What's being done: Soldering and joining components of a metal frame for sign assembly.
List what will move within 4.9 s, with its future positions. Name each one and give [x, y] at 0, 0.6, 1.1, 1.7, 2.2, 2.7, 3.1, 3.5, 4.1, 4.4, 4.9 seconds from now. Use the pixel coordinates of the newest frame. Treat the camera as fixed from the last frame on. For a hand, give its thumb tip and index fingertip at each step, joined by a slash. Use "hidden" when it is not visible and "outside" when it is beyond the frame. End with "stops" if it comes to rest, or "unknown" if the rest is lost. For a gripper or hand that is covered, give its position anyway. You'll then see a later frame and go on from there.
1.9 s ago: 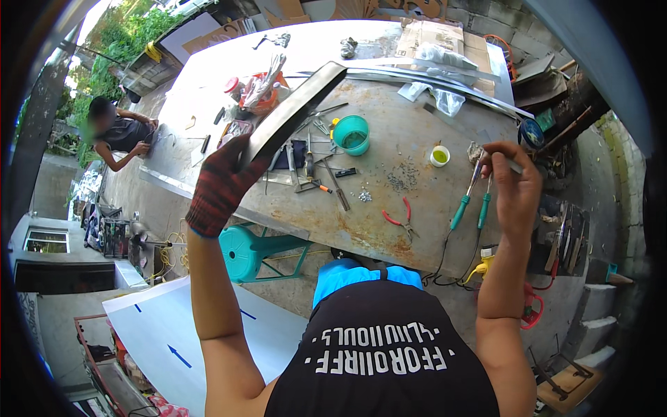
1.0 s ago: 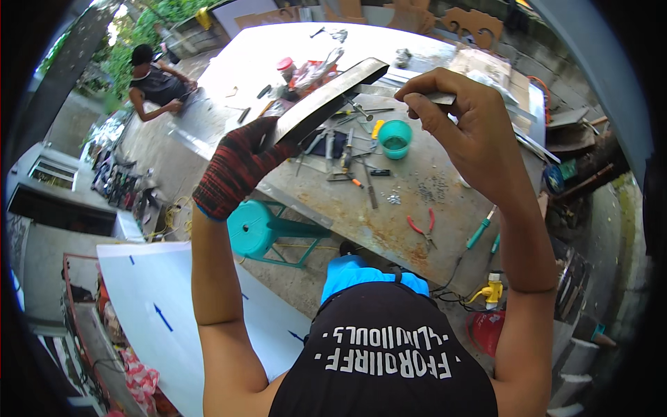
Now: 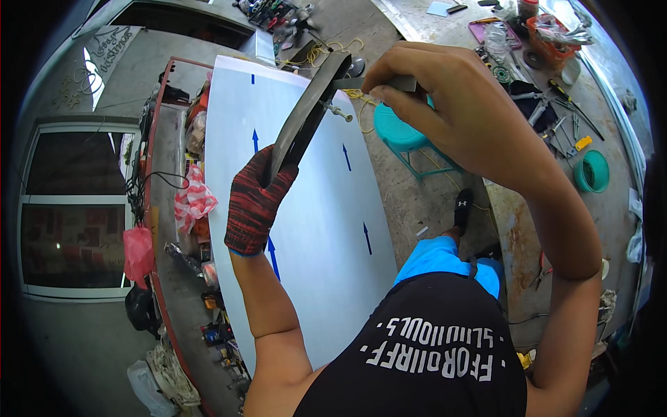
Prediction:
curved metal channel piece: [307, 113] [287, 120] [291, 113] [293, 109] [293, 104] [296, 99] [300, 98] [305, 97] [304, 93] [301, 89] [300, 88]
thin metal applicator strip: [375, 83] [336, 90] [356, 80] [356, 78] [359, 70] [357, 69] [366, 63] [368, 68] [374, 65] [373, 60] [375, 53]
left hand: [295, 168]/[284, 150] [276, 171]/[265, 154] [281, 165]/[268, 151] [281, 156]/[272, 141] [282, 153]/[273, 139] [286, 149]/[274, 136] [286, 147]/[275, 129] stops
right hand: [387, 92]/[379, 81] [331, 93]/[329, 85] [350, 91]/[361, 88] [345, 84]/[359, 85] [354, 77]/[359, 75] [360, 76]/[361, 71] [373, 74]/[375, 69] [375, 75]/[365, 65] [378, 78]/[381, 73] [373, 72]/[374, 66] [367, 65]/[378, 71]

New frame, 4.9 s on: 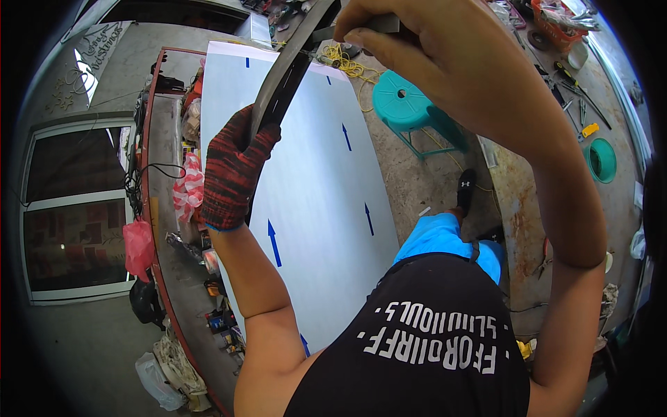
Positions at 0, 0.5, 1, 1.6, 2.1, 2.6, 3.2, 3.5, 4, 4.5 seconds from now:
curved metal channel piece: [287, 69] [289, 67] [288, 65] [290, 65] [293, 61] [293, 59] [294, 55] [295, 55] [303, 55] [344, 62]
thin metal applicator strip: [361, 26] [364, 24] [369, 17] [373, 15] [381, 12] [387, 9] [388, 12] [393, 6] [453, 8] [624, 215]
right hand: [351, 40]/[366, 46] [360, 32]/[365, 35] [364, 22]/[367, 26] [370, 20]/[372, 27] [374, 18]/[379, 26] [383, 18]/[389, 26] [388, 30]/[389, 28] [391, 17]/[392, 23] [474, 35]/[453, 21] [618, 219]/[620, 212]

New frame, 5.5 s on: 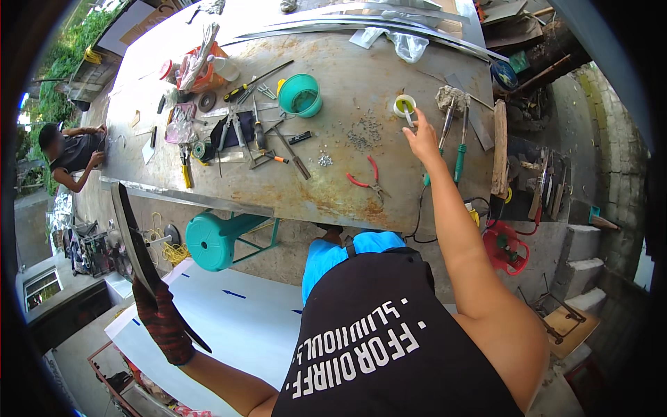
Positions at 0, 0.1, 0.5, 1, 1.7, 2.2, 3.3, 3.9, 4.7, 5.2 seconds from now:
curved metal channel piece: [138, 255] [138, 252] [132, 220] [144, 227] [155, 301] [186, 354] [199, 365] [201, 363] [198, 359] [197, 356]
green-handled soldering iron: [441, 144] [441, 144] [440, 146] [454, 145] [175, 300] [165, 358] [171, 351] [171, 353] [167, 349] [166, 351]
left hand: [159, 284]/[141, 269] [158, 280]/[139, 265] [151, 262]/[133, 248] [168, 274]/[151, 261] [174, 329]/[163, 320] [210, 373]/[203, 369] [223, 381]/[216, 379] [224, 377]/[214, 375] [219, 373]/[212, 369] unknown
right hand: [406, 127]/[414, 111] [412, 134]/[424, 119] [427, 160]/[441, 163] [445, 166]/[453, 163] [235, 277]/[195, 274] [179, 310]/[156, 325] [176, 303]/[154, 306] [172, 305]/[152, 308] [166, 300]/[146, 305] [162, 303]/[142, 308]

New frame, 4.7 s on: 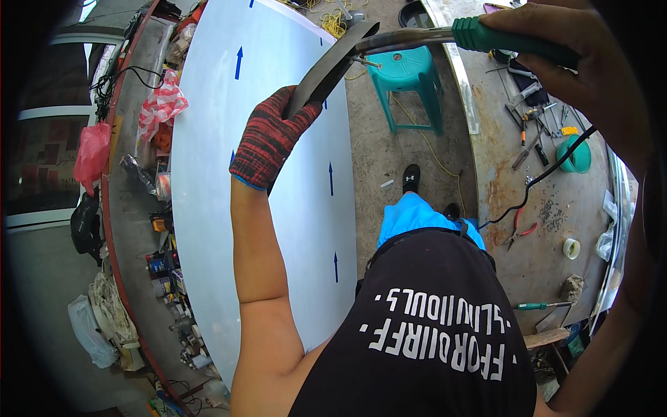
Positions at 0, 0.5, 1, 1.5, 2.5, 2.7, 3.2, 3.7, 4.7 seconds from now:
curved metal channel piece: [327, 71] [330, 70] [332, 68] [334, 67] [334, 65] [337, 63] stops
green-handled soldering iron: [450, 34] [450, 32] [450, 32] [450, 34] [450, 32] [452, 31] [457, 27] [455, 22] [458, 16]
right hand: [533, 65]/[508, 24] [532, 58]/[506, 17] [534, 55]/[506, 14] [539, 56]/[510, 14] [543, 51]/[511, 9] [542, 49]/[510, 7] [547, 49]/[515, 8] [550, 51]/[517, 9] [543, 37]/outside

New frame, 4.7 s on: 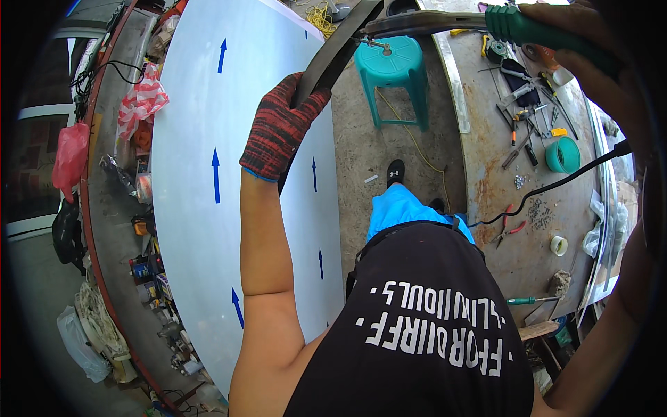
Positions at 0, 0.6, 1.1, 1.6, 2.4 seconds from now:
curved metal channel piece: [332, 55] [331, 53] [335, 53] [335, 54] [353, 58]
green-handled soldering iron: [477, 21] [462, 15] [428, 18] [415, 16] [459, 19]
left hand: [327, 93]/[311, 85] [331, 90]/[313, 75] [333, 86]/[310, 72] [330, 87]/[310, 74] [340, 88]/[327, 73]
right hand: [562, 54]/[530, 7] [568, 58]/[537, 14] [568, 67]/[538, 23] [571, 67]/[539, 21] [578, 67]/[545, 21]

